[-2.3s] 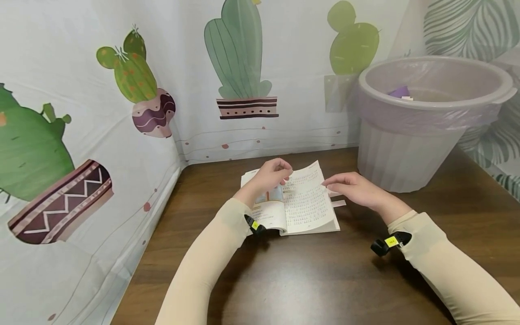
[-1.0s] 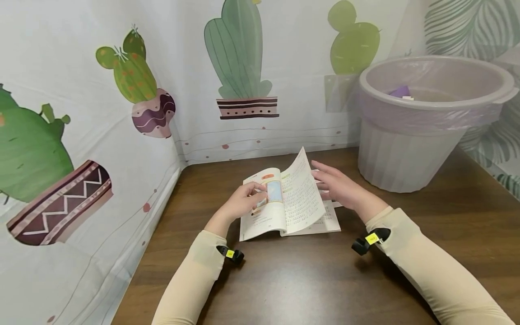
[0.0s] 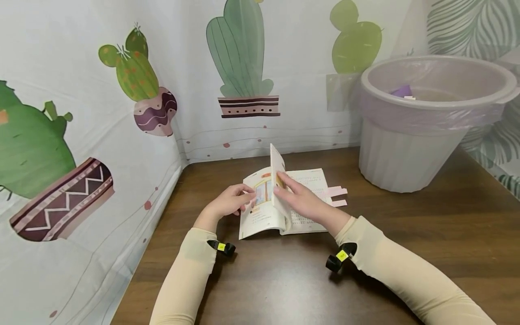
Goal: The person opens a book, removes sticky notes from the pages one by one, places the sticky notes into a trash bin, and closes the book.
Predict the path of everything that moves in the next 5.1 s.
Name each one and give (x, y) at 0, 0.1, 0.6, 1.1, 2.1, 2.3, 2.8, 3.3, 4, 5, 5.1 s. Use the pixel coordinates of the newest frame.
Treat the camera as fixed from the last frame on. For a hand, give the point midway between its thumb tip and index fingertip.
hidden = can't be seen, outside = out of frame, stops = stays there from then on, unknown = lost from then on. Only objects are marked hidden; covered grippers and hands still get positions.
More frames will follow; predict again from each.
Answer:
left hand: (250, 194) (248, 194) (240, 192) (241, 195) (248, 196) (249, 197) (250, 197) (252, 196) (262, 200) (284, 182) (290, 182)
right hand: (270, 178) (266, 183) (257, 209) (256, 230) (263, 238) (266, 234) (283, 203) (303, 194) (308, 189) (321, 193) (324, 193)

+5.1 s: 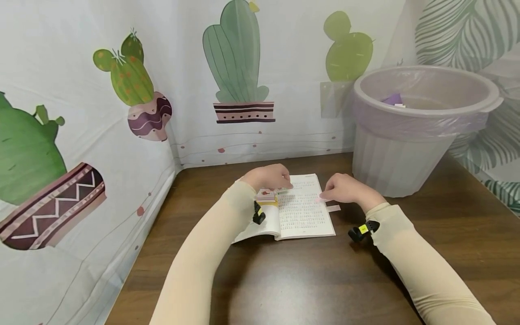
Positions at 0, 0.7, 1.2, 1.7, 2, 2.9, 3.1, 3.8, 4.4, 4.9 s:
pink sticky note: (323, 197) (326, 196) (326, 197) (324, 198) (323, 199) (322, 203) (320, 202) (313, 196) (309, 191) (313, 179)
left hand: (285, 187) (302, 191) stops
right hand: (318, 198) (324, 197) (323, 198) (321, 197) (320, 197) (317, 200) (316, 200) (308, 195) (303, 190) (310, 171)

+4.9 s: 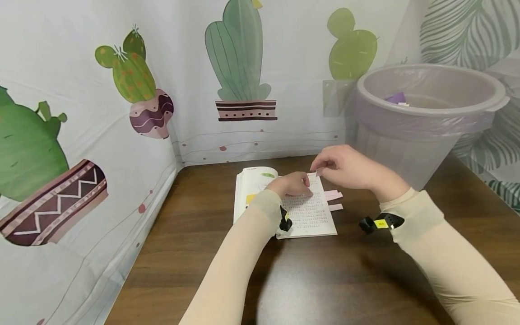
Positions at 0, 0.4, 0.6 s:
pink sticky note: (315, 178) (343, 134) (358, 111)
right hand: (312, 170) (338, 129) (349, 110)

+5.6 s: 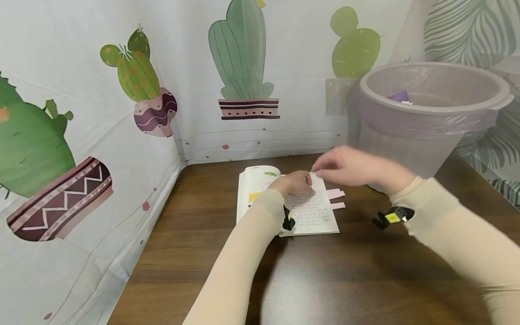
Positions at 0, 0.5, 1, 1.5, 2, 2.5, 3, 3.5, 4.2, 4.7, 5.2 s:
left hand: (306, 189) (306, 189) (306, 189) (307, 189) (306, 186) (304, 177) (285, 174) (258, 187) (245, 190) (239, 189) (233, 188)
right hand: (310, 173) (312, 193) (310, 195) (312, 190) (315, 183) (316, 180) (317, 178) (316, 178) (304, 169) (279, 174) (264, 194)

